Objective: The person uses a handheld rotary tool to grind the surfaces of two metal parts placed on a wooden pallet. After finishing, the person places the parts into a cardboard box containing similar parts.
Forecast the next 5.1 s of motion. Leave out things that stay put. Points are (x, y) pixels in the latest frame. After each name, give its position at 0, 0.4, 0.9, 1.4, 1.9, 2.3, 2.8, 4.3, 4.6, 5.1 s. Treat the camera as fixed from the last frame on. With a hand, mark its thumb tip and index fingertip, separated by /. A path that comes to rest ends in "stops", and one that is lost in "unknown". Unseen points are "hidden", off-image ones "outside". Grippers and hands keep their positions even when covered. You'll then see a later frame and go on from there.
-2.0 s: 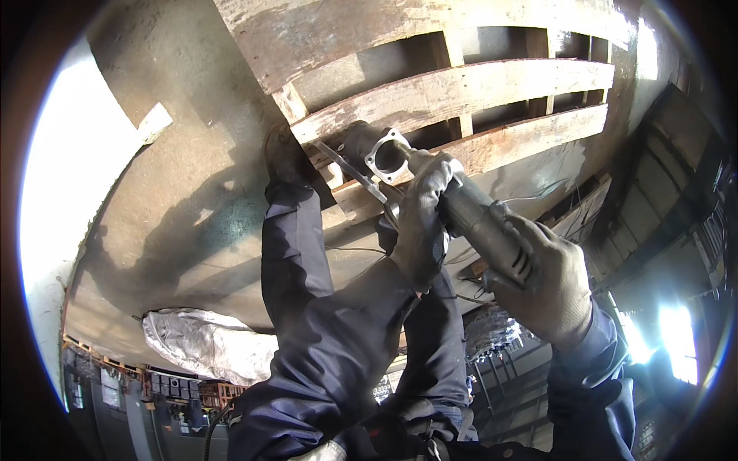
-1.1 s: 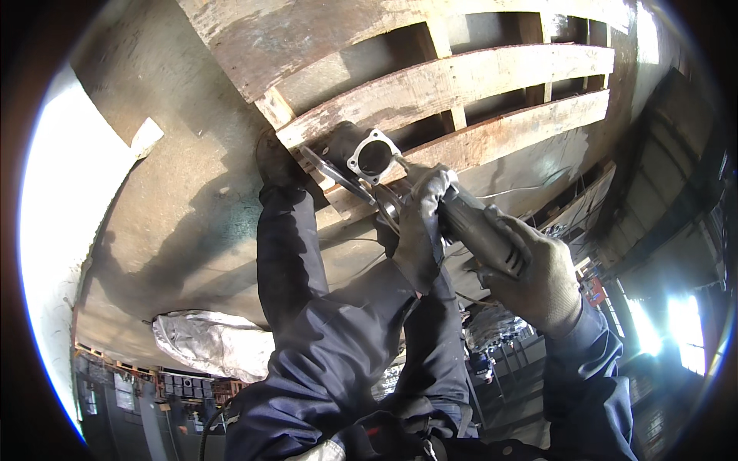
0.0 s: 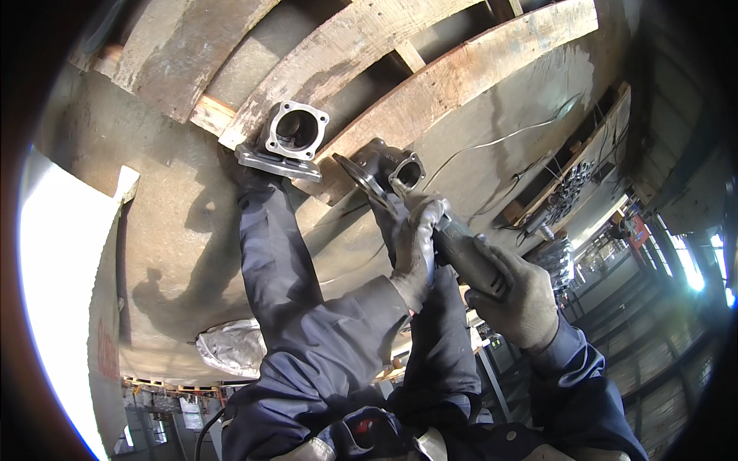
gray handheld rotary grinder: (459, 249) (458, 245) (474, 231) (481, 241) (471, 238) (463, 258) (454, 256) (466, 268) stops
left hand: (431, 209)/(445, 203) (431, 205)/(446, 203) (451, 190)/(464, 190) (463, 203)/(471, 202) (450, 201)/(458, 199) (443, 227)/(449, 228) (432, 222)/(439, 224) (378, 180)/(376, 170) (346, 158)/(361, 150) (352, 152)/(367, 148)
right hand: (477, 297)/(483, 244) (476, 297)/(483, 241) (488, 279)/(499, 226) (492, 290)/(504, 242) (487, 279)/(495, 235) (486, 304)/(491, 257) (473, 301)/(479, 256) (454, 315)/(459, 283) (455, 315)/(456, 281) (456, 315)/(453, 282)

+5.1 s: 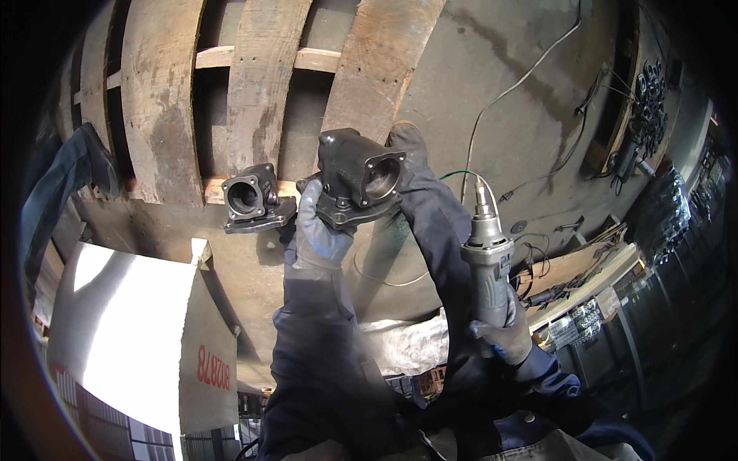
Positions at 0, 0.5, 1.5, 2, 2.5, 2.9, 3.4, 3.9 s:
gray handheld rotary grinder: (489, 265) (490, 268) (462, 274) (418, 282) (399, 273) (395, 276) (400, 279) (385, 262)
dark flanged metal housing: (355, 175) (344, 157) (350, 177) stops
left hand: (310, 184)/(329, 170) (351, 187)/(346, 171) (376, 249)/(353, 232) (415, 267)/(422, 241) (379, 251)/(404, 242) (378, 240)/(394, 236) (382, 240)/(412, 241) (357, 216)/(381, 214)
right hand: (474, 328)/(484, 282) (472, 328)/(483, 283) (450, 336)/(471, 281) (422, 348)/(446, 279) (408, 346)/(429, 277) (394, 342)/(417, 275) (400, 354)/(425, 284) (403, 334)/(421, 253)

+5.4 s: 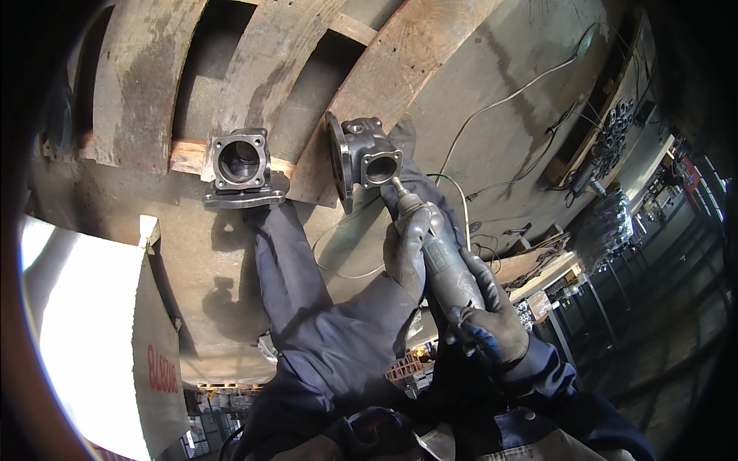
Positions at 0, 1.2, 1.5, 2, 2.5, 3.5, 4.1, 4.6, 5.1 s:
gray handheld rotary grinder: (441, 256) (463, 265) (471, 272) (468, 275) (461, 273) (338, 294) (275, 262) (274, 254) (268, 249)
left hand: (419, 209)/(435, 220) (477, 269)/(437, 215) (288, 191)/(239, 173) (182, 173)/(211, 174) (210, 172)/(243, 154) (334, 303)/(329, 261) (278, 261)/(265, 235) (272, 249)/(258, 227) (272, 246)/(251, 210)
right hand: (462, 318)/(464, 259) (456, 316)/(448, 289) (465, 317)/(455, 293) (462, 316)/(446, 293) (453, 315)/(437, 304) (326, 335)/(335, 292) (266, 295)/(277, 259) (257, 278)/(273, 247) (248, 275)/(264, 244)

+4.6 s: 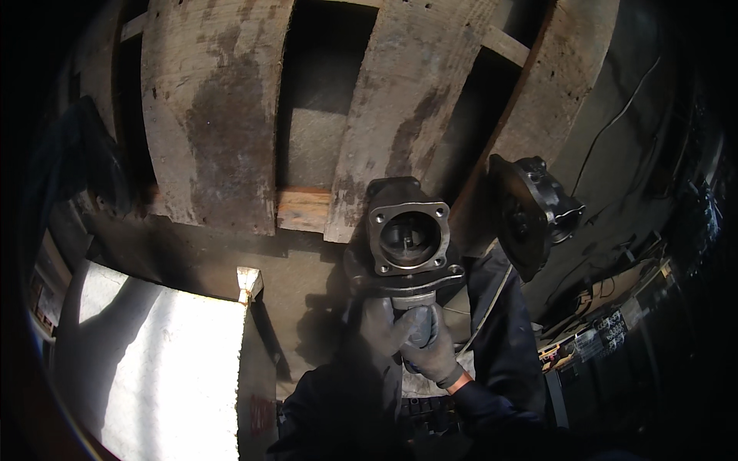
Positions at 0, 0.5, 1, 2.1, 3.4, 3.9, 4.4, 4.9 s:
gray handheld rotary grinder: (419, 317) (415, 315) (405, 316) (405, 316) (437, 343) (496, 360) (507, 359) (505, 359)
dark flanged metal housing: (406, 237) (406, 237) (406, 237) (406, 237) (406, 237) (406, 239) (352, 229) (379, 226)
left hand: (419, 314)/(397, 287) (420, 311)/(389, 269) (402, 309)/(375, 283) (397, 300)/(379, 279) (435, 357)/(416, 309) (351, 238)/(383, 222) (373, 256)/(340, 234) (383, 264)/(357, 246)
right hand: (397, 343)/(416, 308) (390, 345)/(409, 309) (385, 346)/(399, 311) (390, 340)/(404, 307) (428, 385)/(433, 343) (471, 395)/(481, 369) (484, 390)/(490, 363) (483, 400)/(493, 359)

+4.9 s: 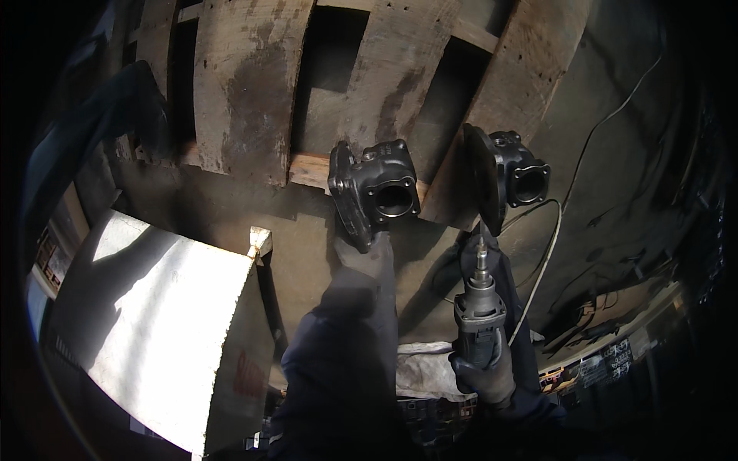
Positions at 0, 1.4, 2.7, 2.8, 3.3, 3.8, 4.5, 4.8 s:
gray handheld rotary grinder: (480, 325) (465, 285) (440, 280) (440, 279) (440, 278) (466, 263) (444, 163) (437, 162)
left hand: (377, 227)/(356, 209) (438, 274)/(449, 261) (398, 286)/(429, 280) (394, 286)/(424, 281) (388, 284)/(416, 283) (401, 295)/(398, 275) (368, 235)/(364, 223) (368, 233)/(364, 222)
right hand: (453, 365)/(468, 325) (490, 353)/(498, 275) (449, 317)/(446, 250) (448, 317)/(446, 250) (450, 318)/(446, 251) (477, 295)/(480, 221) (479, 164)/(424, 126) (474, 155)/(422, 122)

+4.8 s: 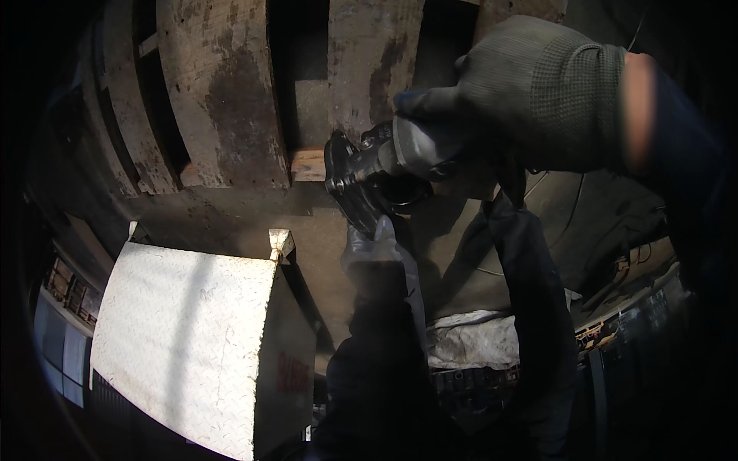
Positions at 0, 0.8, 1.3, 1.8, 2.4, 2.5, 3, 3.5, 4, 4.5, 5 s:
gray handheld rotary grinder: (438, 138) (489, 138) (481, 265) (452, 142) (429, 142) (428, 142) (431, 142) (424, 152) (501, 247) (457, 292) (449, 284)
left hand: (382, 222)/(377, 210) (385, 226)/(377, 207) (393, 228)/(372, 204) (392, 226)/(383, 207) (390, 225)/(386, 218) (392, 224)/(388, 217) (393, 223)/(386, 216) (390, 223)/(387, 220) (395, 227)/(387, 215) (371, 239)/(359, 225) (384, 241)/(377, 225)
right hand: (480, 122)/(412, 96) (530, 150)/(472, 95) (485, 333)/(484, 236) (515, 148)/(453, 91) (467, 142)/(390, 112) (466, 140)/(390, 112) (466, 132)/(391, 108) (474, 136)/(402, 106) (513, 310)/(510, 202) (442, 337)/(453, 260) (439, 291)/(446, 279)

